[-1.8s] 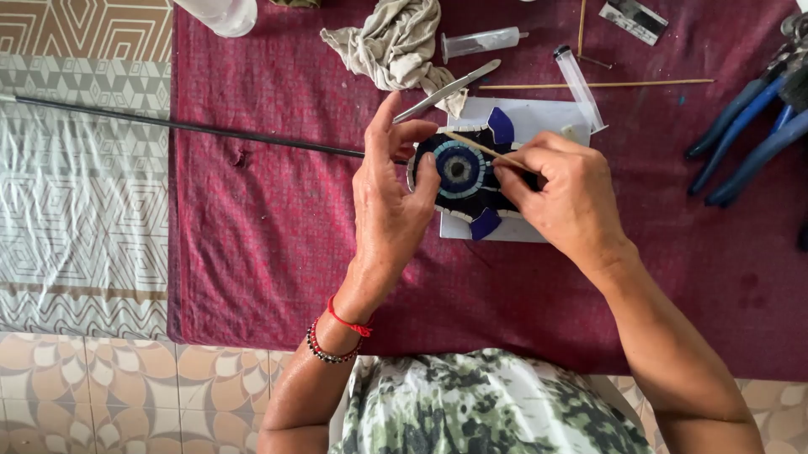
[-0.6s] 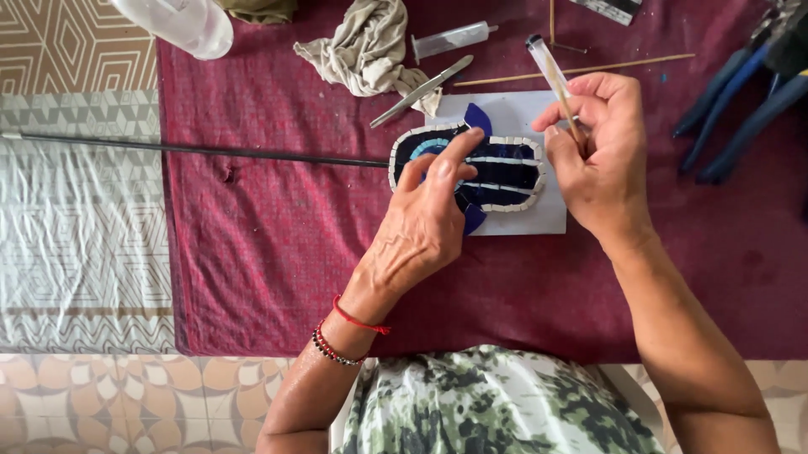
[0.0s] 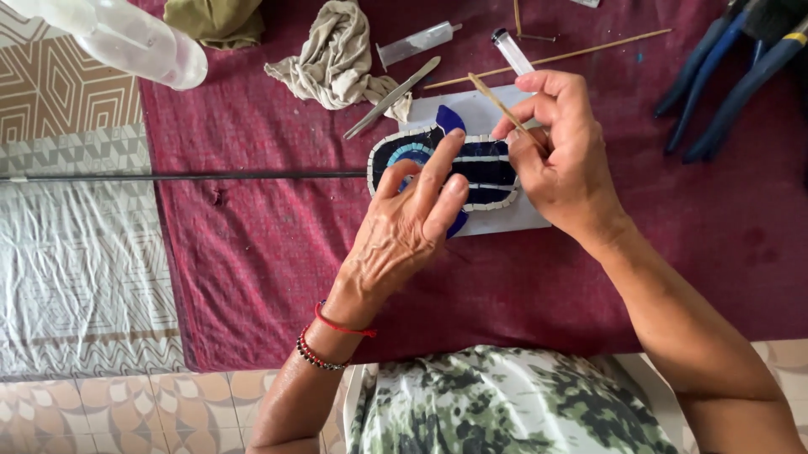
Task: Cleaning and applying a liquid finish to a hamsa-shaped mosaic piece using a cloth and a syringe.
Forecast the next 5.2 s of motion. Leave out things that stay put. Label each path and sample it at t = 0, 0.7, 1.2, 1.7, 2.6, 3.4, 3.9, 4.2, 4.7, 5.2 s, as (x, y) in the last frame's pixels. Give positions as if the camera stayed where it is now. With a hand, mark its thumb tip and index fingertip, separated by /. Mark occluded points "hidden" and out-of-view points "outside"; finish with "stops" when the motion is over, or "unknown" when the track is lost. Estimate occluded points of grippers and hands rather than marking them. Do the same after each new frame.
short wooden stick: (508, 113) (527, 102) (425, 198) (408, 194) (446, 165) (501, 94) (476, 137) (451, 160) (441, 163) (442, 160)
left hand: (435, 187)/(459, 182) (406, 189)/(412, 154) (363, 194)/(290, 169) (319, 186)/(220, 172) (375, 191)/(358, 162) (431, 190)/(443, 177) (418, 168)/(384, 137) (414, 178)/(310, 112) (413, 182)/(305, 115) (404, 180)/(295, 115)
right hand: (515, 132)/(523, 91) (519, 124)/(520, 105) (453, 190)/(449, 164) (436, 187)/(434, 164) (476, 176)/(462, 143) (516, 132)/(506, 129) (493, 148)/(494, 148) (469, 158)/(471, 157) stops

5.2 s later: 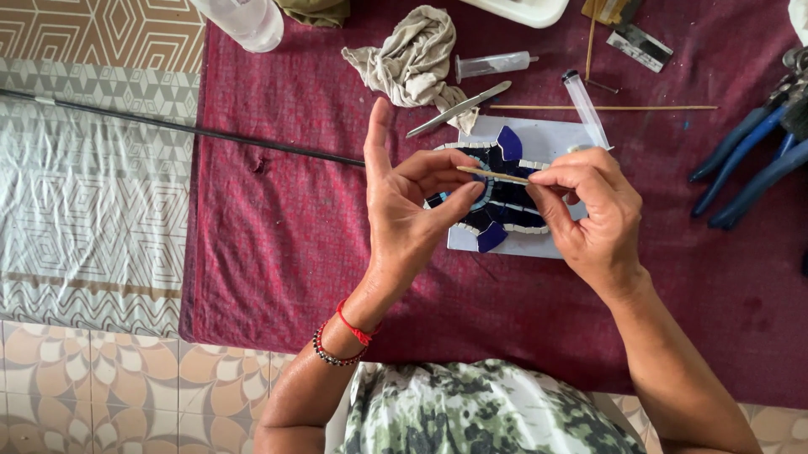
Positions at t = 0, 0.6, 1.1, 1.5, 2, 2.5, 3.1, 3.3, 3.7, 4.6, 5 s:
short wooden stick: (508, 178) (511, 176) (516, 177) (518, 178) (518, 178) (534, 188) (554, 200) (546, 222) (540, 211) (516, 160) (503, 160)
small dark blue mosaic tile: hidden hidden hidden hidden hidden (478, 174) (506, 207) (505, 205) hidden hidden hidden
left hand: (478, 189)/(379, 104) (475, 184)/(373, 105) (475, 186)/(376, 106) (474, 183)/(376, 105) (474, 186)/(382, 105) (473, 186)/(384, 106) (500, 213)/(478, 141) (504, 214)/(482, 145) (503, 211)/(479, 147) (436, 163)/(393, 113) (457, 178)/(431, 126)
right hand: (530, 184)/(537, 180) (534, 180)/(547, 182) (541, 174)/(551, 186) (545, 168)/(553, 190) (545, 168)/(554, 197) (559, 167)/(575, 184) (521, 206)/(525, 208) (511, 204)/(540, 219) (515, 202)/(521, 200) (498, 201)/(506, 186) (494, 201)/(498, 185)

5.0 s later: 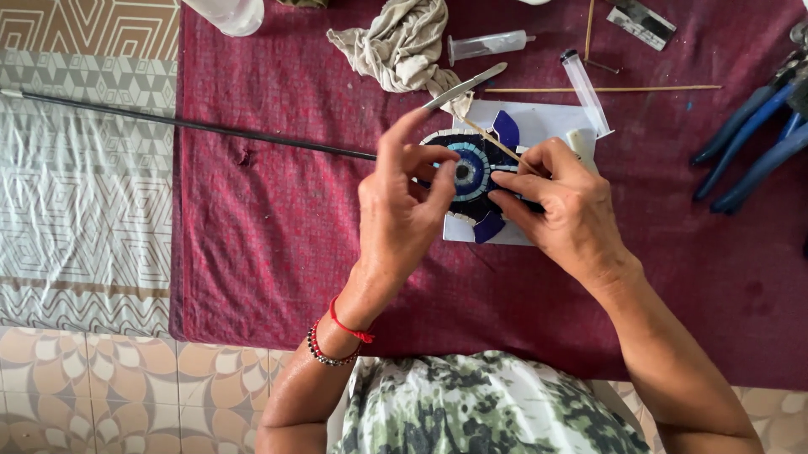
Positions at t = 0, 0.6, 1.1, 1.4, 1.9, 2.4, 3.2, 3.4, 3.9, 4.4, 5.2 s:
short wooden stick: (501, 146) (517, 132) (529, 126) (525, 131) (559, 105) (504, 136) (626, 74) (619, 80) (623, 100) stops
off-white cloth rag: (398, 44) (398, 44) (398, 44) (398, 44) (398, 44) (398, 44) (398, 44) (416, 38) (518, 156) (627, 236) (539, 232)
left hand: (453, 167)/(425, 112) (480, 191)/(489, 150) (480, 189)/(504, 154) (484, 187)/(510, 157) (470, 205)/(495, 176) (433, 191)/(449, 150) (414, 61)/(410, 16) (407, 37)/(401, 46) (486, 131)/(489, 126) (577, 234)/(571, 234) (522, 204)/(532, 199)
right hand: (492, 190)/(496, 173) (515, 176)/(516, 150) (544, 162)/(532, 148) (546, 167)/(534, 150) (572, 154)/(551, 135) (535, 186)/(502, 157) (658, 100)/(651, 91) (636, 109)/(717, 46) (615, 207)/(697, 104) (726, 204)/(661, 207) (541, 268)/(541, 254)

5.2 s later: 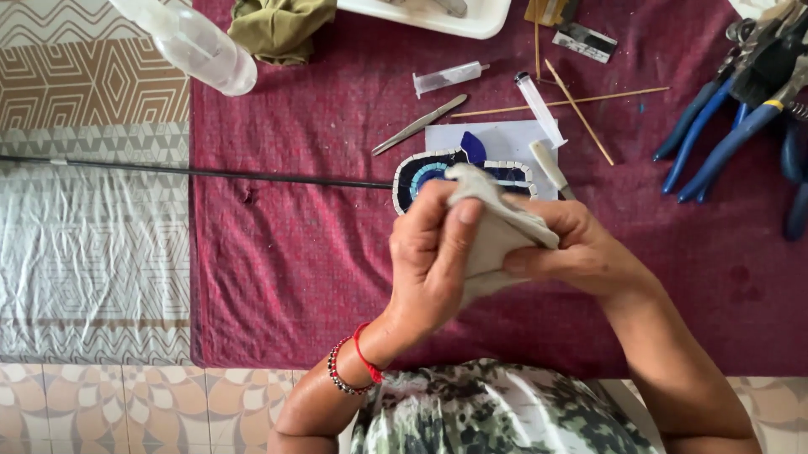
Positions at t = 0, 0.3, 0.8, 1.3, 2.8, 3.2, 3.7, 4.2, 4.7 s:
off-white cloth rag: (495, 233) (491, 233) (560, 211) (482, 197) (521, 207) (517, 213) (516, 215) (532, 208) (538, 197)
left hand: (467, 209)/(479, 204) (427, 195)/(436, 177) (534, 281)/(548, 271) (463, 244)/(464, 222) (466, 240)/(465, 219) (467, 240)/(465, 220) (470, 240)/(463, 226) stops
right hand: (507, 267)/(506, 255) (525, 266)/(518, 276) (565, 200)/(573, 184) (497, 207)/(506, 220) (534, 214)/(536, 227) (533, 219)/(536, 237) (533, 212)/(534, 233) (548, 207)/(543, 228) (551, 199)/(546, 219)

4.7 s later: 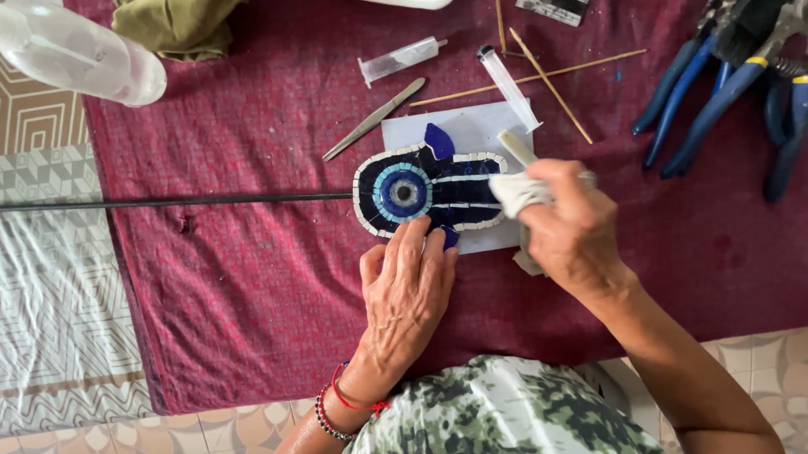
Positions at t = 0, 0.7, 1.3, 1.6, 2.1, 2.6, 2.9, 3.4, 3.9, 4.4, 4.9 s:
off-white cloth rag: (519, 198) (525, 213) (512, 211) (514, 203) (518, 203) (547, 216) (526, 214) (520, 211) (520, 210) (521, 208) (478, 206)
right hand: (530, 190)/(526, 212) (532, 204)/(533, 229) (522, 207)/(522, 228) (525, 200)/(523, 217) (524, 199)/(521, 212) (559, 203)/(549, 215) (540, 206)/(538, 229) (534, 203)/(532, 226) (531, 203)/(532, 225) (532, 200)/(530, 224) (496, 202)/(495, 214)

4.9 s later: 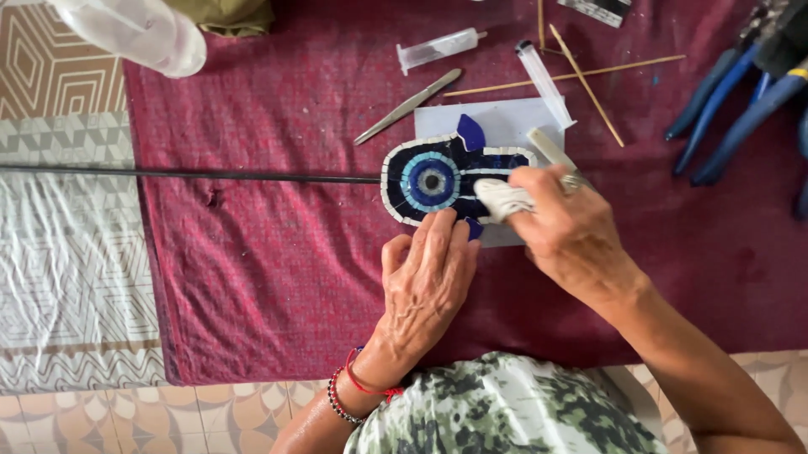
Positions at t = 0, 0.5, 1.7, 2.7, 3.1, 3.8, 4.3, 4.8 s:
off-white cloth rag: (504, 201) (502, 197) (523, 199) (520, 209) (503, 205) (485, 207) (493, 193) (628, 213)
left hand: (476, 243)/(465, 226) (474, 242)/(465, 226) (479, 241)/(467, 226) (483, 243)/(476, 217) (477, 242)/(470, 217) (475, 242)/(471, 218) (480, 242)/(474, 216) (456, 216)/(463, 188)
right hand: (522, 198)/(520, 210) (518, 195)/(514, 206) (539, 203)/(535, 215) (535, 213)/(529, 221) (521, 202)/(518, 221) (505, 207)/(505, 225) (512, 195)/(510, 213) (671, 174)/(626, 188)

